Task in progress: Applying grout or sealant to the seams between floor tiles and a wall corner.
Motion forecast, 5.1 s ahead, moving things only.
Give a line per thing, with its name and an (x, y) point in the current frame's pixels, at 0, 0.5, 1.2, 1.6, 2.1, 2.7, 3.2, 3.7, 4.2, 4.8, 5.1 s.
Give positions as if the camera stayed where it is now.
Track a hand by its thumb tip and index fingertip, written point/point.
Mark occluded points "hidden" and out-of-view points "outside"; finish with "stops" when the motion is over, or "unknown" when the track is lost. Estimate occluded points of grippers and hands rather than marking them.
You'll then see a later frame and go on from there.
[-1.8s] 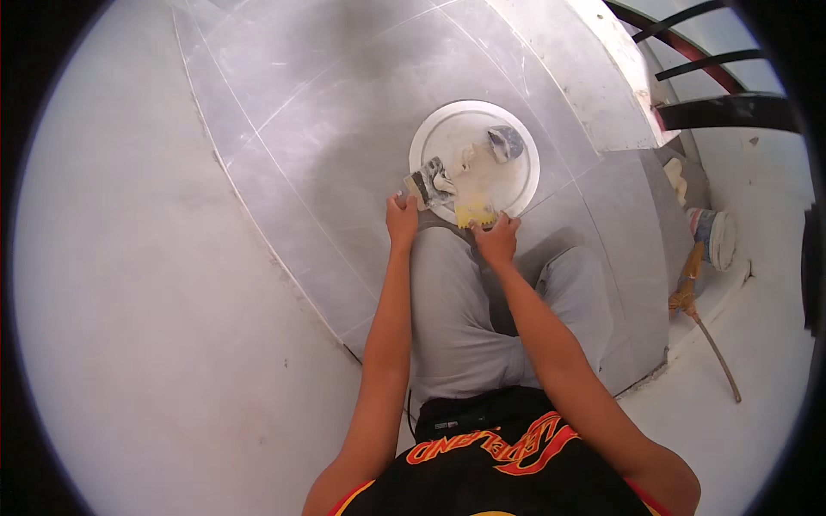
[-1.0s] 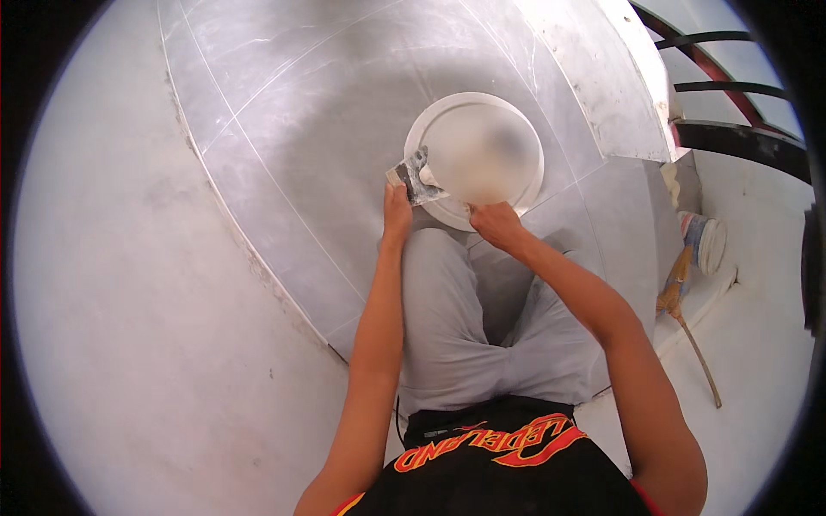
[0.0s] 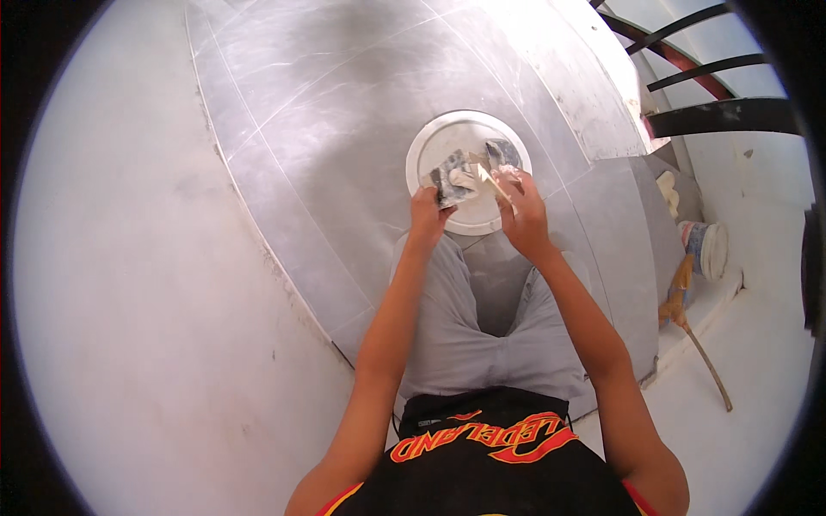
wide metal putty scraper: (453, 179) (474, 169) (466, 219) (420, 203) (438, 215) (446, 217) (507, 210) (490, 180) (385, 232) (375, 236) (369, 235)
yellow plastic spreader: (494, 183) (548, 203) (523, 226) (493, 222) (488, 221) (455, 221) (559, 226) (587, 205) (574, 160) (593, 147) (596, 144)
round white bucket lid: (469, 172) (469, 172) (469, 172) (469, 172) (473, 172) (450, 178) stops
left hand: (435, 183)/(442, 178) (454, 182)/(451, 168) (446, 220)/(453, 205) (400, 200)/(406, 180) (420, 209)/(425, 198) (429, 205)/(433, 190) (497, 192)/(502, 184) (490, 177)/(494, 168) (378, 220)/(386, 214) (366, 228)/(373, 224) (362, 228)/(368, 220)
right hand: (508, 192)/(499, 174) (562, 212)/(557, 201) (533, 240)/(536, 223) (504, 224)/(504, 221) (513, 193)/(519, 183) (465, 228)/(480, 213) (581, 241)/(577, 224) (606, 222)/(602, 208) (584, 178)/(581, 172) (605, 159)/(602, 152) (609, 157)/(607, 150)

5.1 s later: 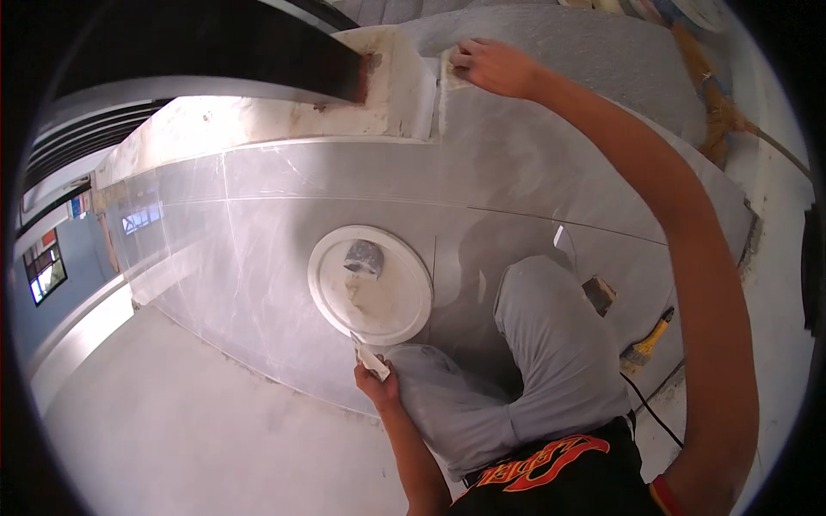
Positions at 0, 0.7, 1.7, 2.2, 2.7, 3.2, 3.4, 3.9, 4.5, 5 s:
wide metal putty scraper: (370, 357) (369, 361) (390, 344) (385, 332) (383, 349) (369, 331) (355, 340) (358, 345) (364, 347) (371, 345)
yellow plastic spreader: (456, 68) (450, 76) (461, 203) (442, 260) (390, 292) (411, 291) stops
left hand: (361, 359)/(362, 349) (360, 362)/(360, 352) (376, 347)/(377, 327) (367, 336)/(373, 318) (363, 347)/(367, 324) (363, 326)/(371, 309) (350, 334)/(359, 323) (353, 347)/(364, 330) (358, 344)/(368, 330) (365, 341)/(374, 328)
right hand: (475, 70)/(466, 65) (481, 87)/(483, 86) (482, 214)/(469, 208) (449, 290)/(434, 273) (413, 325)/(382, 326) (439, 282)/(423, 267) (473, 152)/(473, 126) (447, 97)/(443, 73) (454, 90)/(446, 71) (444, 147)/(436, 126)

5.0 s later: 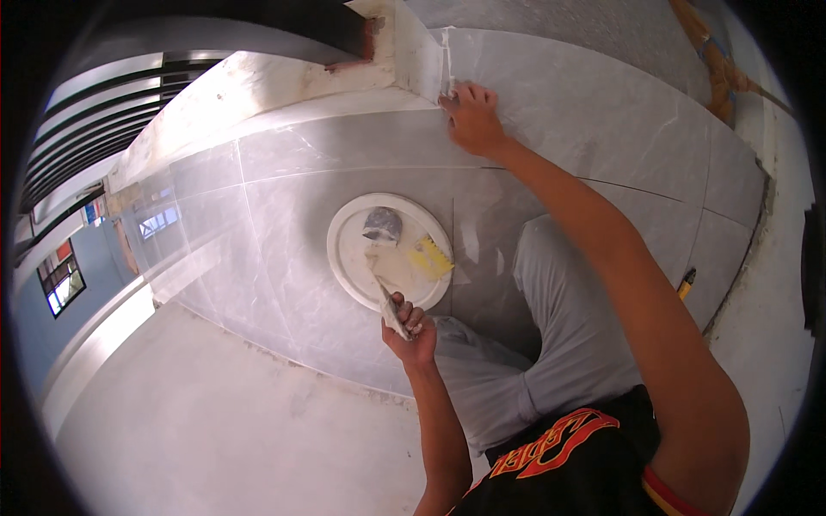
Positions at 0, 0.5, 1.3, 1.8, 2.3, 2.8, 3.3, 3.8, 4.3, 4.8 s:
wide metal putty scraper: (392, 312) (435, 260) (428, 282) (430, 279) (393, 283) (403, 284) (409, 286) (407, 296) (413, 295) (497, 371)
left hand: (386, 308)/(395, 295) (411, 258)/(427, 238) (413, 277)/(421, 251) (411, 275)/(419, 250) (385, 283)/(395, 269) (398, 285)/(402, 270) (400, 286)/(409, 272) (397, 295)/(407, 282) (402, 296)/(409, 283) (485, 367)/(494, 357)
right hand: (454, 114)/(444, 94) (497, 247)/(457, 231) (506, 270)/(464, 271) (490, 265)/(458, 263) (459, 92)/(455, 70) (453, 120)/(447, 101) (453, 120)/(445, 99) (458, 68)/(449, 48) (459, 163)/(441, 141) (557, 406)/(510, 419)

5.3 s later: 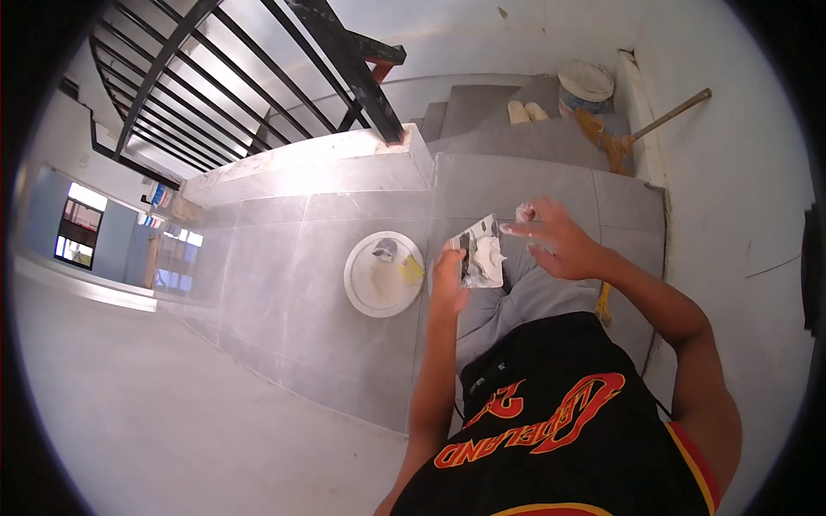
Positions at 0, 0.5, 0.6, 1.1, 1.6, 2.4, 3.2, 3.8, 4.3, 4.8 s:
wide metal putty scraper: (478, 254) (489, 213) (484, 202) (436, 198) (448, 250) (472, 251) (469, 257) (465, 252) (461, 251) (439, 177)
left hand: (460, 248)/(469, 230) (475, 204)/(484, 198) (472, 195)/(481, 192) (426, 193)/(430, 190) (437, 246)/(443, 245) (460, 243)/(467, 255) (457, 251)/(463, 257) (453, 244)/(461, 253) (450, 245)/(456, 248) (429, 178)/(438, 173)
right hand: (541, 244)/(512, 234) (530, 201)/(509, 191) (524, 195)/(505, 185) (474, 160)/(464, 154) (439, 161)/(426, 157) (436, 164)/(424, 163) (435, 163)/(424, 167) (443, 168)/(431, 169) (453, 165)/(443, 166) (479, 165)/(457, 158)

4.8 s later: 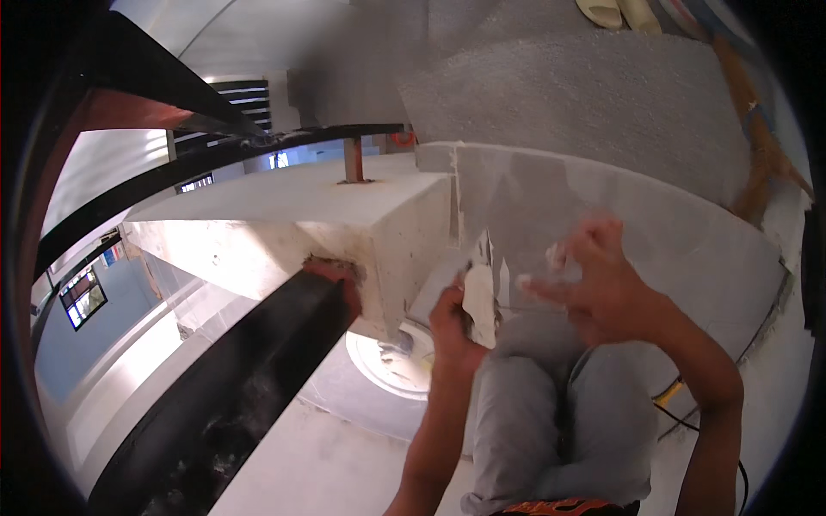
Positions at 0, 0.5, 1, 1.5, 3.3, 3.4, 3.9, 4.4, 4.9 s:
wide metal putty scraper: (479, 290) (486, 276) (501, 330) (502, 337) (447, 347) (450, 346) (455, 350) (454, 364) (444, 372)
left hand: (456, 293)/(477, 271) (455, 266)/(462, 235) (480, 324)/(489, 302) (481, 333)/(490, 314) (429, 327)/(450, 315) (430, 327)/(451, 316) (436, 333)/(456, 323) (439, 350)/(456, 342) (430, 362)/(445, 349)
right hand: (582, 292)/(532, 282) (572, 262)/(526, 264) (467, 157)/(441, 160) (459, 161)/(436, 166) (489, 163)/(476, 140) (476, 161)/(467, 142) (500, 186)/(473, 156) (469, 227)/(457, 200) (475, 205)/(455, 184)

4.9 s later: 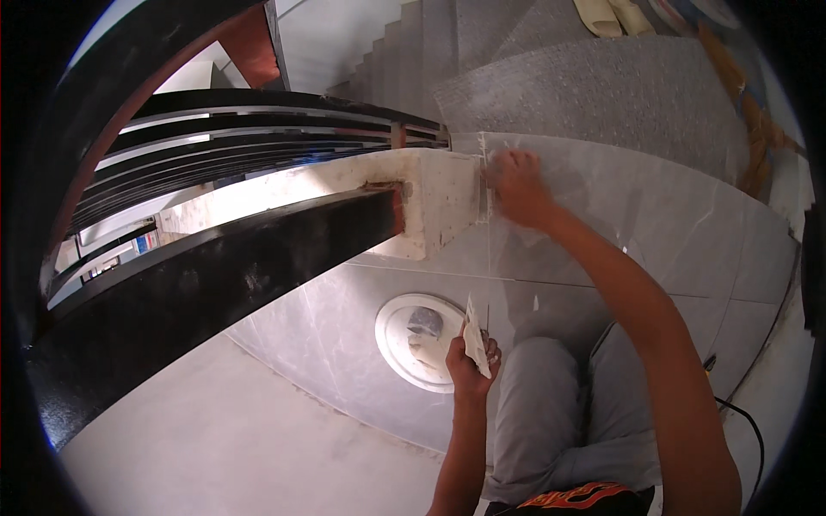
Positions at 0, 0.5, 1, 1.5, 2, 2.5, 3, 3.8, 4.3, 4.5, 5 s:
wide metal putty scraper: (475, 339) (482, 341) (498, 351) (442, 415) (539, 471) (461, 428) (478, 371) (427, 360) (486, 435) (489, 437) (460, 403)
gray-blue grout-stained spreader: (425, 322) (425, 322) (425, 322) (425, 322) (425, 322) (425, 322) (424, 316) (556, 354) outside outside (569, 364)
left hand: (461, 329)/(477, 314) (471, 332)/(483, 319) (490, 343)/(506, 336) (431, 404)/(447, 397) (525, 470)/(544, 458) (449, 429)/(449, 421) (473, 375)/(482, 357) (415, 366)/(419, 348) (462, 439)/(468, 424) (469, 439)/(471, 426) (448, 407)/(449, 392)
right hand: (504, 185)/(487, 167) (511, 139)/(504, 113) (561, 392)/(518, 368) (595, 446)/(580, 431) outside/(542, 515) (543, 406)/(531, 390) (455, 306)/(438, 289) (573, 303)/(569, 283) (559, 501)/(532, 506) (543, 502)/(504, 508) (596, 325)/(605, 313)

